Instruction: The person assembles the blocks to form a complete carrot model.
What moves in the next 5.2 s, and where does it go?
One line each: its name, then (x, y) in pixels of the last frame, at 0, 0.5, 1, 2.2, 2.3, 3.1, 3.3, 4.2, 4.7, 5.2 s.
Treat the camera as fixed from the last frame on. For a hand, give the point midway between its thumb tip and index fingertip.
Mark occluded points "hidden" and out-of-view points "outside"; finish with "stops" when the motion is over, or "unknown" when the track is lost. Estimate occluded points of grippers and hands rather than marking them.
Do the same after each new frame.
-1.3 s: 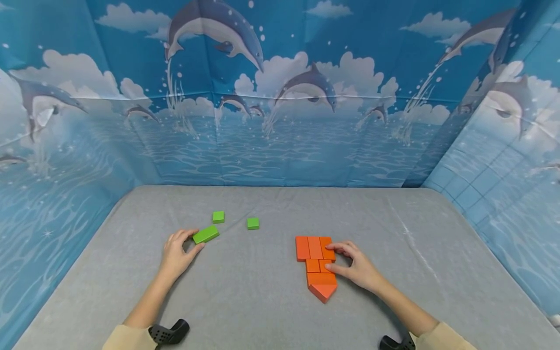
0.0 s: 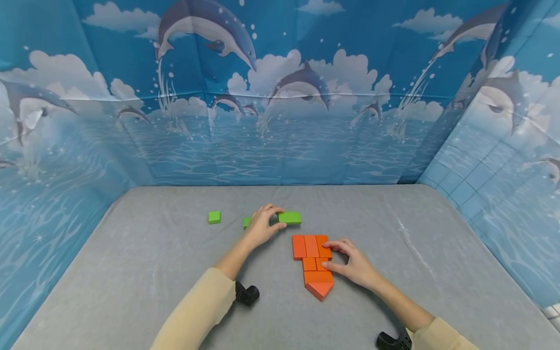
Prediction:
long green block: (290, 219) (308, 225) (309, 225) (310, 229) stops
left hand: (294, 219) (312, 223) (311, 221) (312, 226) (311, 226) (292, 213) (279, 213) (262, 223) stops

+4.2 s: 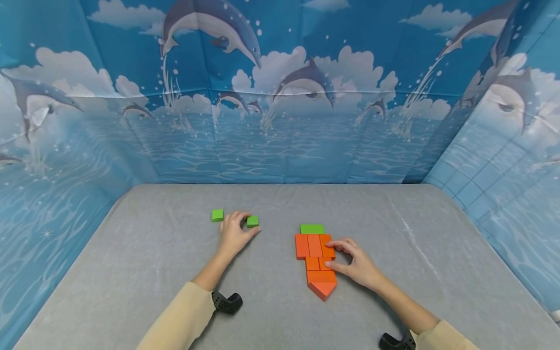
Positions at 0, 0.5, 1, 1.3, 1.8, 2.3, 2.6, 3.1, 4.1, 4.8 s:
small green square block: (253, 222) (254, 222) (252, 221) (254, 221) (282, 215) (293, 218) stops
left hand: (265, 221) (266, 221) (264, 220) (265, 219) (292, 215) (304, 218) (305, 219) (307, 220) (278, 207) (226, 211)

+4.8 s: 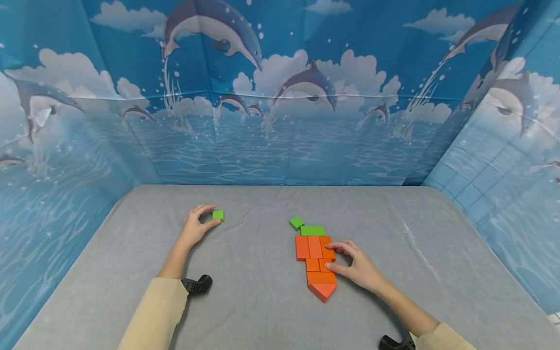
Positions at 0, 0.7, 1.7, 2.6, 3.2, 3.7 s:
small green square block: (218, 216) (218, 216) (299, 207) (325, 217) stops
left hand: (227, 213) (227, 215) (307, 206) (333, 216) stops

